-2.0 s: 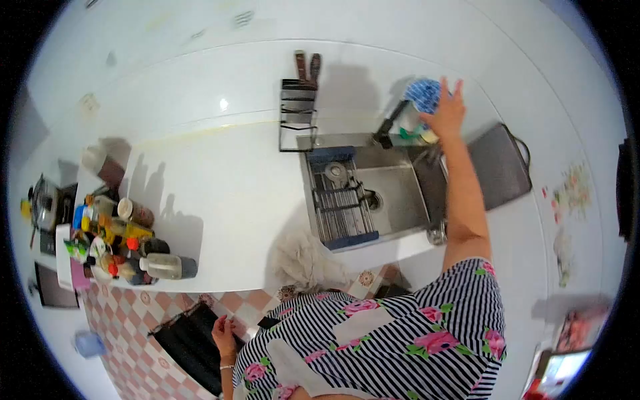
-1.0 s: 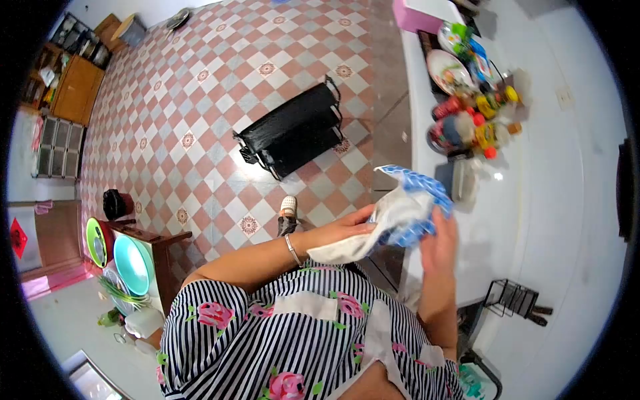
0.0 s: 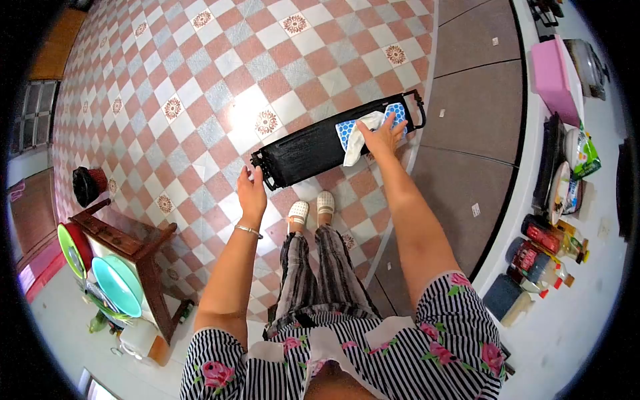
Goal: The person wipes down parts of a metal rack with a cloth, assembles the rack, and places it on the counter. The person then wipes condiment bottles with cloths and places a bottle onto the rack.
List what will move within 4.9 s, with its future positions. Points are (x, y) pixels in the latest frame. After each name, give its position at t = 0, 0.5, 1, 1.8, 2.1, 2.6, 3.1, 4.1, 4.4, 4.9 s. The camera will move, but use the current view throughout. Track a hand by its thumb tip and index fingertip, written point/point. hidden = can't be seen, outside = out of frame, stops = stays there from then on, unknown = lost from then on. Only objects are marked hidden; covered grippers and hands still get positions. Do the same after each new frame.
blue and white patterned cloth: (366, 131) (313, 142) (392, 106) (280, 154) (283, 170) (380, 128) (297, 155) (312, 147) (262, 154) (296, 158)
black metal rack: (325, 145) (340, 138) (333, 139) (339, 135) (339, 136) (335, 140) (343, 134) (346, 132) (339, 137) (337, 135)
left hand: (258, 169)/(245, 165) (260, 168)/(251, 162) (262, 167)/(253, 160) (262, 166)/(256, 159) (265, 168)/(255, 159) (264, 169)/(250, 166) (266, 170)/(253, 164) (262, 170)/(264, 171) (249, 181)/(267, 173) (242, 175)/(259, 171)
right hand: (359, 124)/(396, 113) (310, 160)/(309, 142) (378, 108)/(392, 100) (276, 170)/(270, 160) (287, 181)/(282, 175) (379, 136)/(372, 133) (302, 168)/(288, 163) (323, 156)/(320, 140) (265, 174)/(262, 157) (300, 160)/(294, 152)

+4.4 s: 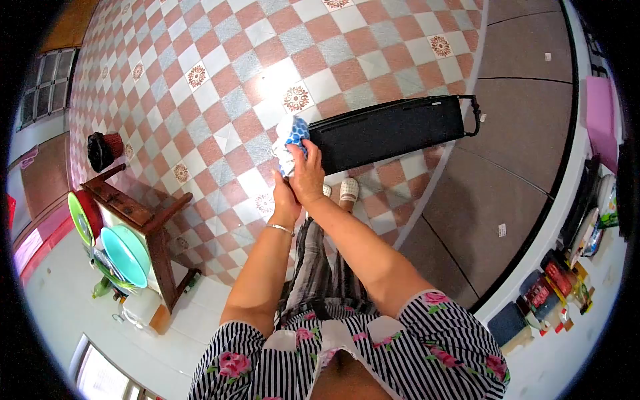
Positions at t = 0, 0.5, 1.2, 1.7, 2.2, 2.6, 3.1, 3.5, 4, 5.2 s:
blue and white patterned cloth: (292, 140) (326, 148) (475, 103) (477, 114) (387, 117) (388, 132) (426, 134) (425, 147) (443, 166) (433, 123)
black metal rack: (380, 132) (380, 130) (396, 127) (395, 127) (396, 124) (401, 123) (386, 129) (400, 129) stops
small black hook: hidden hidden hidden hidden hidden hidden (426, 137) (422, 148) (426, 158) (419, 151)
left hand: (274, 168)/(294, 160) (267, 161)/(286, 156) (299, 149)/(308, 165) (301, 148)/(309, 163) (301, 147)/(308, 162) (301, 148)/(309, 163) (301, 147)/(308, 163) (321, 158)/(304, 147) (429, 161)/(428, 158) (425, 153)/(428, 149)
right hand: (293, 163)/(292, 144) (334, 153)/(328, 142) (491, 103)/(485, 101) (490, 121)/(484, 118) (367, 131)/(370, 118) (380, 151)/(379, 141) (442, 143)/(428, 132) (439, 154)/(426, 142) (449, 172)/(433, 158) (420, 161)/(417, 152)

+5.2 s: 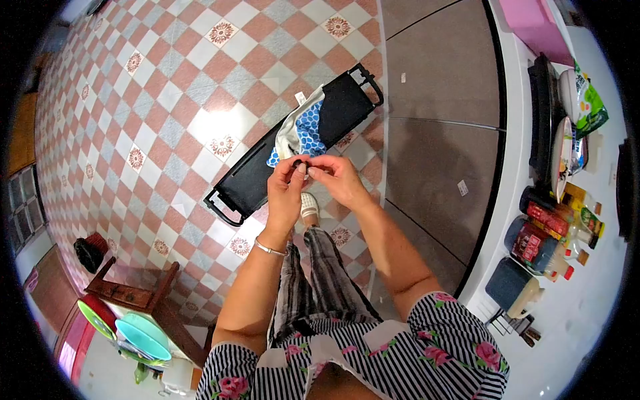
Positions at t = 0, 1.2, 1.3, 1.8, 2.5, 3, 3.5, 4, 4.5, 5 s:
small black hook: (302, 165) (378, 70) (378, 69) (375, 67) (375, 90) (372, 89) (361, 117) (360, 126) (351, 133) (350, 128)
left hand: (304, 166)/(307, 159) (295, 186)/(291, 175) (293, 187)/(289, 175) (291, 189)/(288, 178) (306, 186)/(302, 172) (307, 188)/(303, 175) (330, 144)/(327, 129) (353, 135)/(352, 125) (345, 138)/(345, 133) (347, 132)/(349, 123)
right hand: (311, 172)/(306, 164) (383, 77)/(383, 72) (382, 75)/(382, 70) (380, 71)/(379, 64) (370, 97)/(374, 98) (367, 92)/(370, 93) (365, 118)/(361, 117) (357, 131)/(350, 126) (355, 142)/(355, 132) (350, 133)/(351, 127)

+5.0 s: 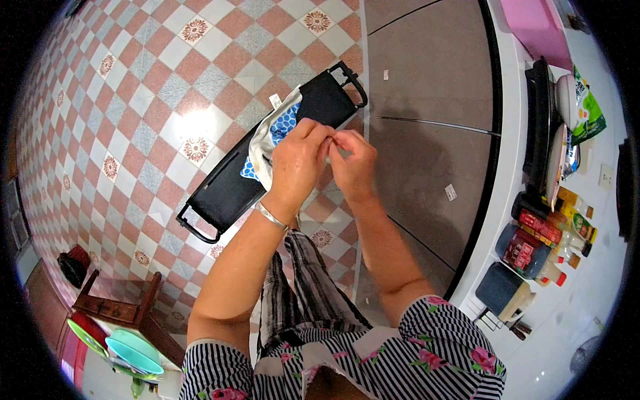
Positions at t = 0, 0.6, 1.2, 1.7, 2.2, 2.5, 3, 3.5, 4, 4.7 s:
small black hook: (331, 137) (328, 124) (363, 90) (361, 88) (358, 88) hidden hidden hidden hidden hidden
left hand: (328, 142)/(331, 132) (323, 128)/(315, 110) (360, 92)/(358, 84) (364, 91)/(364, 84) (358, 92)/(357, 85) (338, 115)/(337, 104) (305, 186)/(303, 174) (194, 219)/(168, 216) (192, 213)/(179, 209) (192, 211)/(179, 209)
right hand: (331, 142)/(333, 135) (335, 132)/(338, 125) (372, 113)/(374, 105) (367, 86)/(360, 86) (361, 85)/(352, 86) (364, 85)/(355, 86) (357, 94)/(369, 83) (340, 104)/(347, 99) (353, 87)/(356, 72) (349, 80)/(357, 70)

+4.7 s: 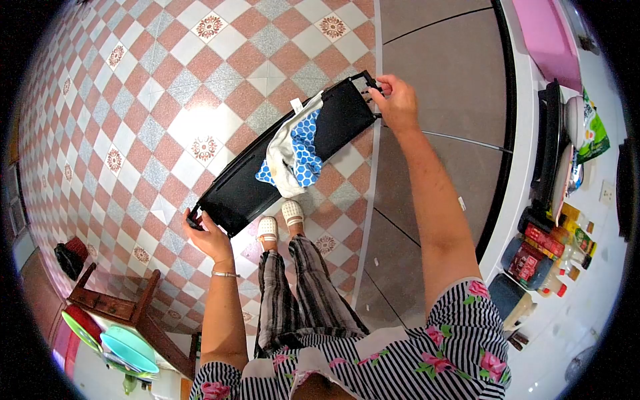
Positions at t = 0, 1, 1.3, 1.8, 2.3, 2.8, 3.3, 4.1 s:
black metal rack: (284, 157) (296, 152) (298, 149) (295, 149) (290, 150) stops

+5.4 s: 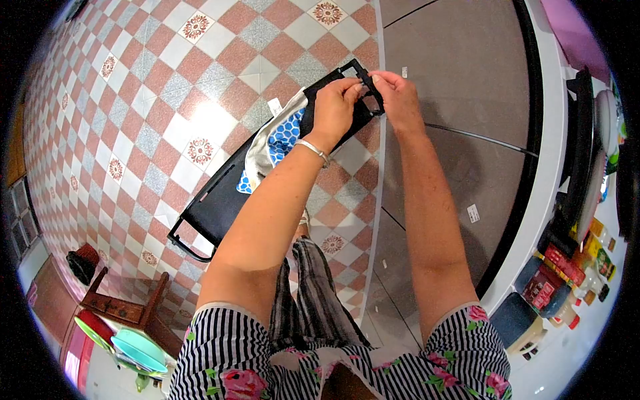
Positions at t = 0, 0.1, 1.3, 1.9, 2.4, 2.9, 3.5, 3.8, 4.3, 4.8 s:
small black hook: (364, 87) (365, 87) (387, 72) (386, 76) (374, 77) (379, 73) (367, 78) stops
left hand: (359, 86)/(357, 85) (360, 86)/(358, 85) (349, 80)/(350, 80) (359, 91)/(358, 87) (364, 86)/(367, 85) (373, 81)/(369, 68) (338, 81)/(338, 73) (358, 83)/(361, 82) (367, 76)/(367, 83) (363, 80)/(363, 83)
right hand: (375, 77)/(371, 77) (376, 76)/(371, 77) (397, 74)/(393, 75) (381, 91)/(388, 88) (374, 91)/(379, 85) (391, 84)/(393, 72) (377, 79)/(372, 74) (371, 77)/(370, 72) (371, 76)/(368, 71) (373, 73)/(371, 66)

